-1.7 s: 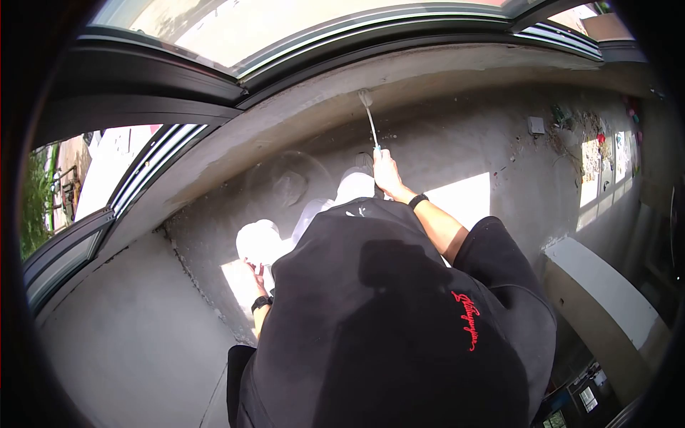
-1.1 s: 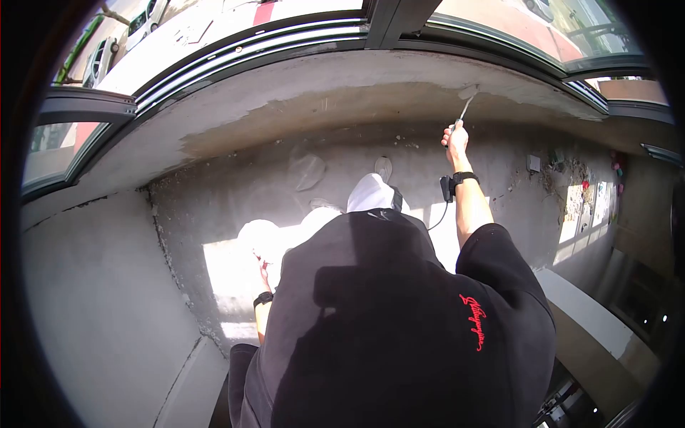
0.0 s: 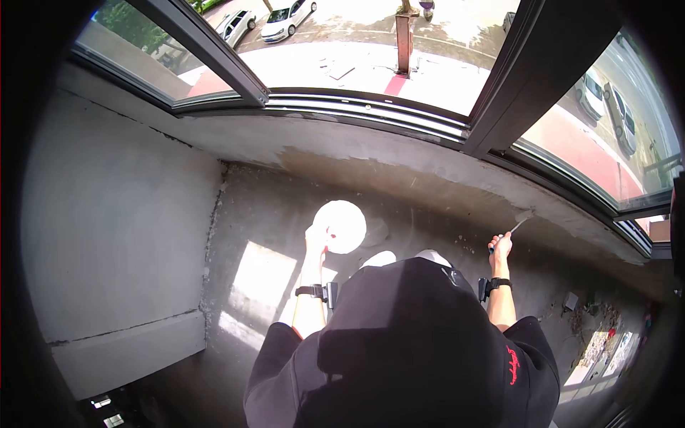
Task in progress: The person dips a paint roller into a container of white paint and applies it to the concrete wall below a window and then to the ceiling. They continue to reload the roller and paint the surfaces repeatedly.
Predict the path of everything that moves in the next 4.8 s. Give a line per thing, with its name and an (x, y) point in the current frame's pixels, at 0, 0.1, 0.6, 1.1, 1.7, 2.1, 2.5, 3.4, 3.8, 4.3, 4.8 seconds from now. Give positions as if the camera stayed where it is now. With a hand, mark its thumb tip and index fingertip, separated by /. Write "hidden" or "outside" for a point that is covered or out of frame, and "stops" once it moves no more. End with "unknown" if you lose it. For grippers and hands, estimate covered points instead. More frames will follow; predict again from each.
small paint roller with blue handle: (512, 230) (510, 227) (484, 219) (512, 228) (487, 224) (497, 226) (487, 223) (496, 227) (483, 222) (491, 223) (479, 218)
small white paint bucket: (339, 227) (339, 227) (333, 244) (329, 233) (332, 228) (333, 227) (333, 227) (353, 222) (341, 221) stops
left hand: (325, 224)/(328, 225) (326, 226)/(329, 227) (322, 231)/(326, 237) (316, 224)/(321, 231) (322, 218)/(326, 224) (325, 216)/(328, 222) (321, 216)/(325, 222) (330, 212)/(334, 217) stops
right hand: (510, 231)/(500, 236) (507, 229)/(496, 234) (484, 222)/(471, 230) (511, 228)/(500, 234) (490, 225)/(479, 231) (499, 224)/(491, 226) (490, 222)/(478, 227) (494, 229)/(483, 237) (485, 224)/(474, 232) (493, 222)/(482, 228) (482, 218)/(471, 225)

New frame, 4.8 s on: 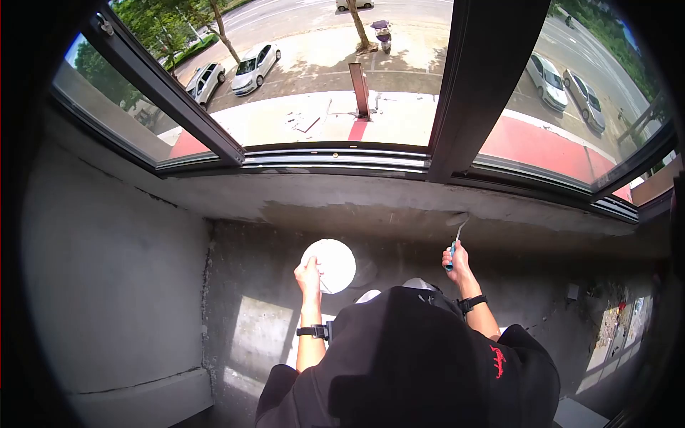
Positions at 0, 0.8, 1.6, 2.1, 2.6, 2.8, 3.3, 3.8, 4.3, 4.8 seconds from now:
small paint roller with blue handle: (456, 240) (417, 239) (356, 270) (350, 287) (352, 277) (358, 274) (354, 276) (370, 269) (404, 268) (446, 262)
small white paint bucket: (327, 266) (324, 271) (310, 280) (312, 278) (324, 275) (328, 275) (330, 272) (328, 264) (350, 257) (357, 259)
left hand: (314, 257)/(319, 260) (310, 263)/(314, 264) (305, 268)/(309, 267) (305, 272)/(310, 272) (316, 268)/(321, 269) (317, 269)/(323, 270) (315, 262)/(319, 264) (316, 251)/(320, 252) (327, 244)/(334, 247) (346, 253)/(352, 253)
right hand: (459, 239)/(450, 248) (417, 247)/(415, 261) (379, 277)/(382, 269) (373, 287)/(371, 278) (363, 274)/(369, 274) (368, 271)/(371, 270) (371, 281)/(369, 273) (395, 281)/(391, 268) (427, 288)/(428, 273) (452, 289)/(451, 297)

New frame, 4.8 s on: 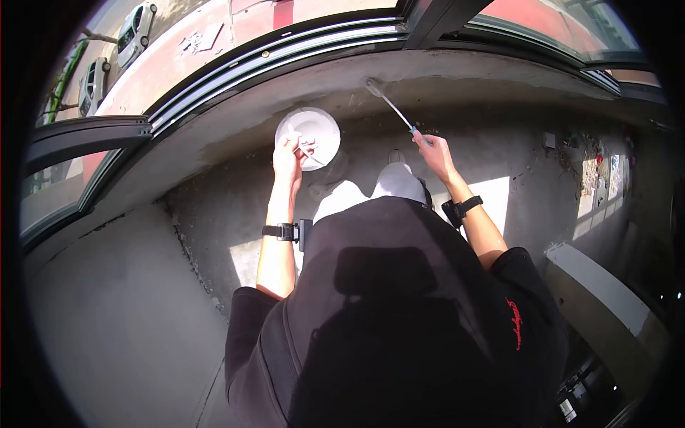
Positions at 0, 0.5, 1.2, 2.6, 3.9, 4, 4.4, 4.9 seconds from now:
small paint roller with blue handle: (397, 111) (450, 111) (444, 105) (465, 106) (475, 103) (470, 101) (441, 107) (460, 102)
small white paint bucket: (307, 139) (299, 165) (321, 165) (286, 159) (298, 157) (296, 157) (290, 155) (291, 153)
left hand: (293, 138)/(300, 136) (285, 159)/(291, 154) (303, 162)/(308, 162) (267, 158)/(268, 161) (273, 155)/(277, 158) (271, 155)/(274, 159) stops
right hand: (414, 135)/(416, 145) (439, 127)/(423, 133) (438, 119)/(427, 128) (460, 117)/(451, 127) (473, 108)/(464, 115) (468, 109)/(460, 114) (444, 119)/(434, 128) (458, 108)/(449, 116)

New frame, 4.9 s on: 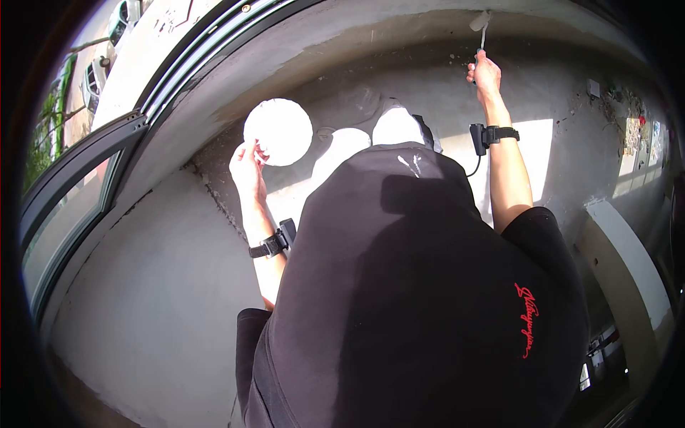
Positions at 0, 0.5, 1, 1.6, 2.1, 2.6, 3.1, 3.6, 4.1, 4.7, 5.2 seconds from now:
small paint roller with blue handle: (482, 44) (464, 47) (469, 47) (448, 45) (381, 70) (265, 121) (252, 149) (239, 155) (232, 145) (228, 141) (223, 143)
small white paint bucket: (278, 132) (279, 128) (280, 122) (282, 122) (282, 130) (274, 143) (254, 151) (247, 155) (247, 151) (242, 161) (240, 159)
left hand: (252, 139)/(257, 140) (251, 134)/(256, 136) (251, 132)/(257, 132) (257, 130)/(261, 131) (262, 130)/(263, 128) (265, 136)/(273, 133) (245, 142)/(247, 133) (238, 143)/(248, 140) (242, 139)/(249, 141) (244, 154)/(244, 145) (246, 150)/(243, 145)
right hand: (479, 51)/(469, 60) (460, 60)/(453, 71) (468, 56)/(457, 63) (451, 51)/(435, 57) (407, 76)/(385, 91) (291, 106)/(300, 138) (264, 123)/(273, 141) (268, 176)/(272, 172) (262, 176)/(264, 170) (260, 166)/(259, 160) (257, 171)/(253, 161)

